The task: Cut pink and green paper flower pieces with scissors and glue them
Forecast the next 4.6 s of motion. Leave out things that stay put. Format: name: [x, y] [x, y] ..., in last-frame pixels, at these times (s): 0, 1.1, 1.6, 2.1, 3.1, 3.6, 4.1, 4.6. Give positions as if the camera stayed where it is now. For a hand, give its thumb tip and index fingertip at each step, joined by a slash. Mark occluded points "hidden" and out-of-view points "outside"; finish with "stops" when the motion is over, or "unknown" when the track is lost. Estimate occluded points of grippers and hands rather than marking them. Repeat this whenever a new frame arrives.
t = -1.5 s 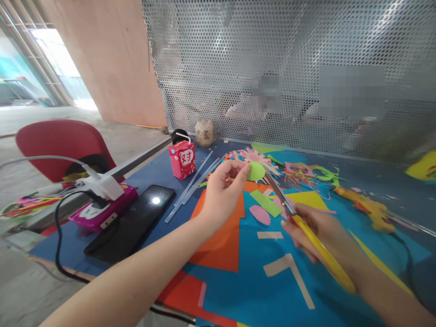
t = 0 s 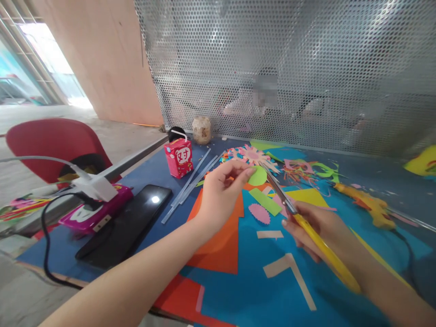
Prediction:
left hand: [254, 168]/[254, 173] [261, 179]/[257, 188] [261, 178]/[257, 186] [264, 177]/[259, 185] [261, 176]/[257, 183] [254, 170]/[252, 177] [256, 174]/[255, 180] [260, 175]/[259, 182]

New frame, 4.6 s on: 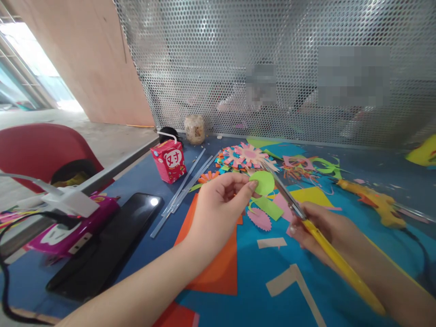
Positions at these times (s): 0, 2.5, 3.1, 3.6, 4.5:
green paper circle: [262, 183] [254, 183] [253, 180] [255, 185] [256, 186]
left hand: [258, 181]/[257, 188] [249, 174]/[249, 181] [261, 178]/[251, 178] [262, 182]/[254, 188] [261, 181]/[255, 192]

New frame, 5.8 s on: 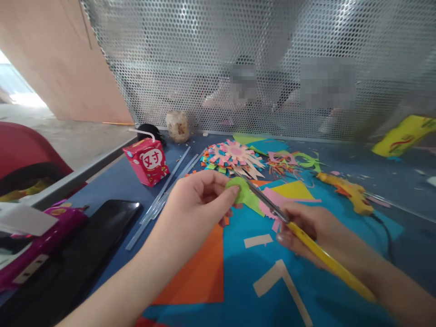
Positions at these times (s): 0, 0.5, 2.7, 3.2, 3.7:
yellow-handled scissors: [294, 229] [293, 228] [285, 231] [285, 232] [282, 225]
left hand: [242, 188]/[235, 197] [241, 190]/[229, 186] unknown
right hand: [272, 233]/[283, 234] [271, 232]/[285, 235] [264, 244]/[294, 234] [264, 240]/[290, 233] [261, 236]/[286, 229]

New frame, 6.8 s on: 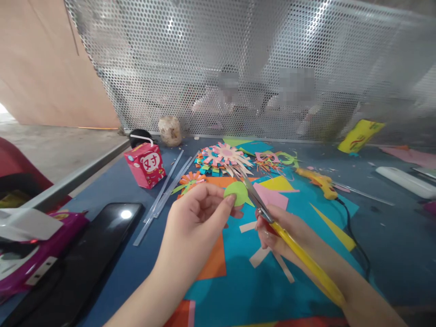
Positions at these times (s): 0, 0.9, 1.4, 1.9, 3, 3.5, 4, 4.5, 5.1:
yellow-handled scissors: hidden [301, 172] [329, 188] [368, 196] [272, 217] [273, 218] stops
green paper circle: [236, 193] [246, 206] [245, 206] [244, 205] [228, 189] [229, 191] [231, 191] [230, 192] [227, 190]
yellow hot glue gun: [320, 182] [319, 179] [328, 186] [394, 217] [397, 223] hidden hidden hidden hidden
left hand: [237, 195]/[231, 203] [244, 210]/[237, 218] [238, 209]/[233, 220] [239, 207]/[235, 216] [228, 192]/[226, 199] [227, 193]/[225, 201] [230, 194]/[225, 205] [230, 194]/[227, 206] [225, 190]/[225, 198]

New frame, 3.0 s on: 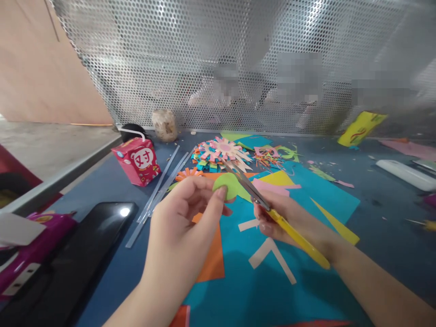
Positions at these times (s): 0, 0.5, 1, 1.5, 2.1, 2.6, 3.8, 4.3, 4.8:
left hand: [227, 189]/[224, 198] [225, 191]/[223, 199] [229, 192]/[224, 204] [228, 192]/[225, 206] [223, 187]/[223, 197] [218, 185]/[220, 187] [223, 185]/[222, 191] [227, 190]/[225, 198] [222, 188]/[223, 196]
right hand: [251, 218]/[257, 218] [253, 215]/[261, 221] [253, 210]/[261, 219] [252, 229]/[266, 222] [252, 232]/[272, 226] [253, 231]/[273, 228] unknown

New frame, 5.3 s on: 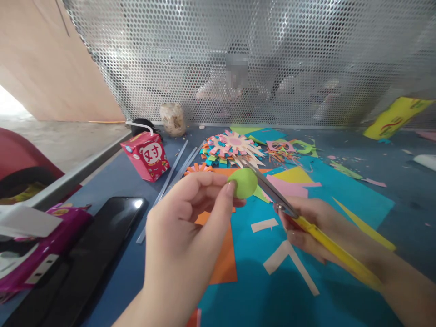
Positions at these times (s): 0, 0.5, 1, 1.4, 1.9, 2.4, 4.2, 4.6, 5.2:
yellow-handled scissors: [302, 223] [300, 222] [300, 223] [299, 210] [308, 204] [302, 215] [297, 225] stops
green paper circle: [243, 183] [238, 183] [234, 184] [242, 193] [259, 208] [262, 229] [244, 194] stops
left hand: [233, 182]/[237, 190] [228, 181]/[230, 182] [220, 178]/[221, 178] [228, 186]/[240, 181] [245, 217]/[266, 198] [258, 225]/[269, 209] [245, 196]/[245, 200] stops
right hand: [271, 233]/[292, 232] [271, 231]/[294, 234] [272, 236]/[298, 239] [269, 226]/[289, 224] [273, 215]/[283, 217] [270, 232]/[279, 222] [267, 234]/[287, 230] unknown

